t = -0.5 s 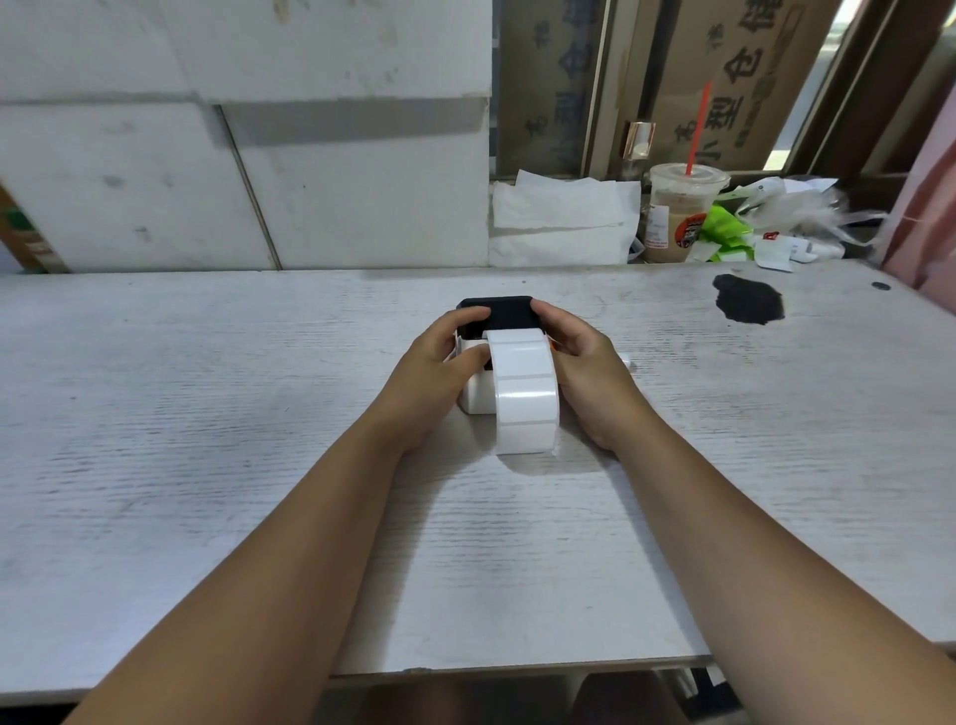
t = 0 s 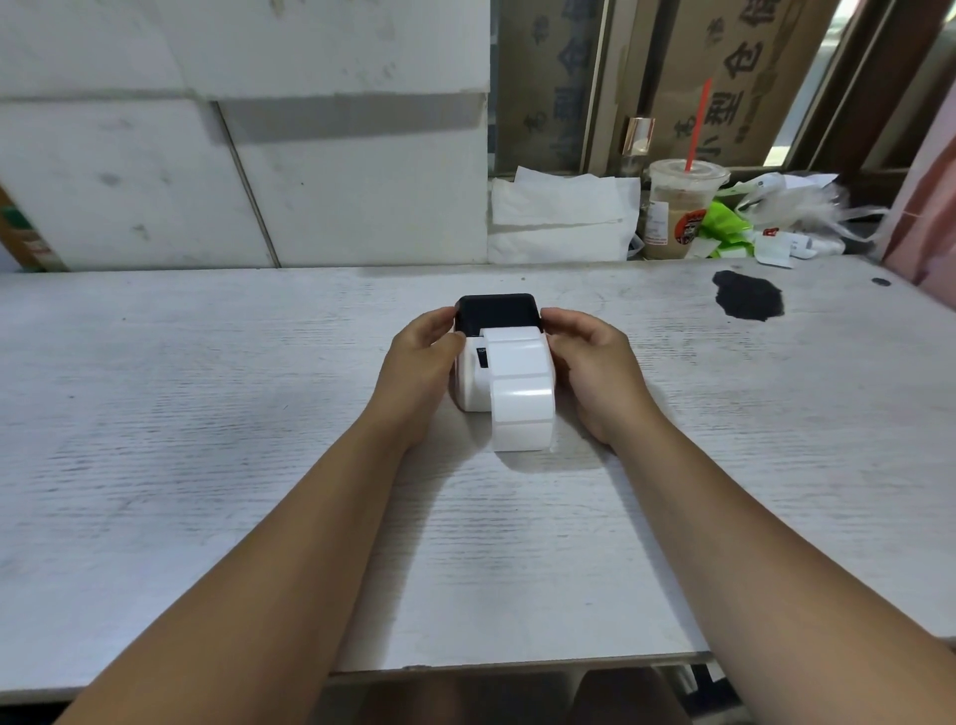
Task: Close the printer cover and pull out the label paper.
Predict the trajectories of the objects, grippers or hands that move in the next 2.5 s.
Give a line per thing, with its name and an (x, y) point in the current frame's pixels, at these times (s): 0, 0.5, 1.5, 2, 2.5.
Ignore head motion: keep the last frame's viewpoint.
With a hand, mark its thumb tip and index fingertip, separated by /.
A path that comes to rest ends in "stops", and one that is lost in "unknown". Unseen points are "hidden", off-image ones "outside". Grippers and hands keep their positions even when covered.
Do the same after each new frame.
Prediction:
left hand: (456, 336)/(462, 306) (491, 339)/(479, 294) (485, 348)/(463, 302) (475, 382)/(468, 337) (454, 444)/(450, 367)
right hand: (545, 342)/(533, 314) (540, 346)/(533, 314) (525, 329)/(524, 328) (543, 376)/(540, 357) (570, 461)/(539, 409)

